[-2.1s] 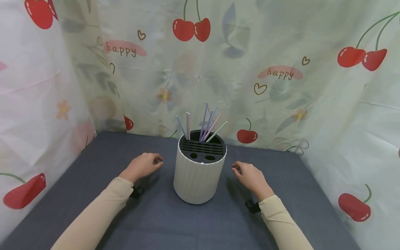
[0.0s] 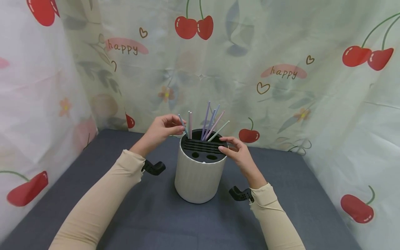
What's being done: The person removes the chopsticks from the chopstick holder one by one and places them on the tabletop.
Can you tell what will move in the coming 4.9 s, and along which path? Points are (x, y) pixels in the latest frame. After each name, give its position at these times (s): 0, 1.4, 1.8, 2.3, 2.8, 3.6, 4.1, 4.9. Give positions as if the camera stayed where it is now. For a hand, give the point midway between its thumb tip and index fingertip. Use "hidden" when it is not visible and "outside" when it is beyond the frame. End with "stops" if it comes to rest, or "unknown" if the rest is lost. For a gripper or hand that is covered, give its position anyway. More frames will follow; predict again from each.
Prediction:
light blue chopstick: (184, 126) (157, 168) (157, 182) (158, 185) stops
pale green chopstick: (189, 125) (189, 125) (189, 125) (189, 125) (189, 125) (189, 125) (187, 124) (165, 86)
left hand: (185, 127) (165, 141) (164, 157) (164, 160) (164, 161) (179, 114) (188, 126) (159, 60)

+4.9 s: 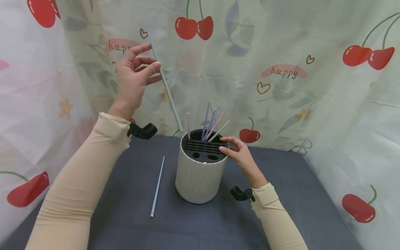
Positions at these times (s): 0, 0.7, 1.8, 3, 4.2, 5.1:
pale green chopstick: (166, 87) (148, 175) (148, 185) stops
pink chopstick: (189, 126) (189, 126) (189, 126) (189, 126) (150, 112) (136, 183)
left hand: (160, 61) (157, 150) (157, 162) (182, 119) (151, 90) (147, 162)

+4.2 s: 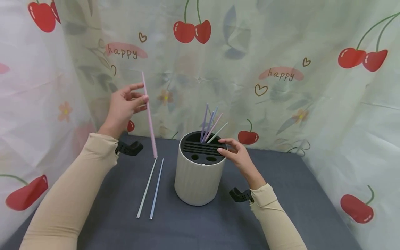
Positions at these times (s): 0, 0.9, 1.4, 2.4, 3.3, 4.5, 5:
pink chopstick: (149, 115) (135, 185) stops
purple chopstick: (204, 123) (204, 123) (204, 123) (204, 123) (204, 123) (154, 98) (127, 174)
left hand: (149, 92) (146, 164) (146, 165) (168, 117) (204, 115) (151, 72) (139, 146)

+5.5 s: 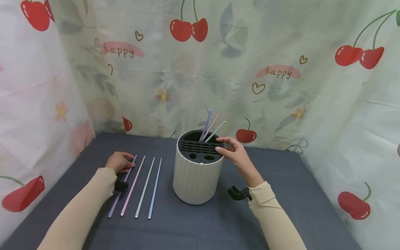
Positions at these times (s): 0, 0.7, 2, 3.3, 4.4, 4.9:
purple chopstick: (206, 126) (206, 126) (206, 126) (179, 87) (116, 185) (118, 187)
left hand: (137, 161) (138, 163) (174, 110) (175, 73) (129, 162) (132, 165)

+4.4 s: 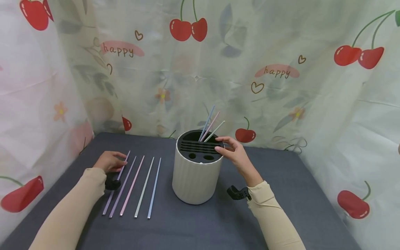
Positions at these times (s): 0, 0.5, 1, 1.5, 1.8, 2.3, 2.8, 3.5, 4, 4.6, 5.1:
light blue chopstick: (207, 123) (207, 123) (207, 123) (207, 123) (207, 123) (207, 123) (208, 122) (191, 96) (151, 123) (148, 179) (150, 186)
left hand: (130, 160) (132, 163) (132, 164) (133, 157) (149, 122) (199, 103) (211, 116) (191, 77) (152, 96) (156, 152) (158, 161)

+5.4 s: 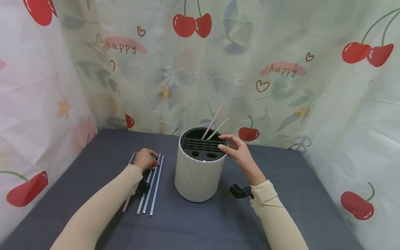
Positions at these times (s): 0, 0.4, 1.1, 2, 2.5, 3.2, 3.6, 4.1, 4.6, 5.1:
pink chopstick: (212, 123) (212, 123) (212, 123) (212, 123) (212, 123) (165, 86) (139, 141) (130, 178) (131, 181) (131, 182)
left hand: (161, 159) (161, 160) (165, 137) (215, 114) (216, 120) (161, 57) (147, 114) (142, 153) (143, 157) (143, 158)

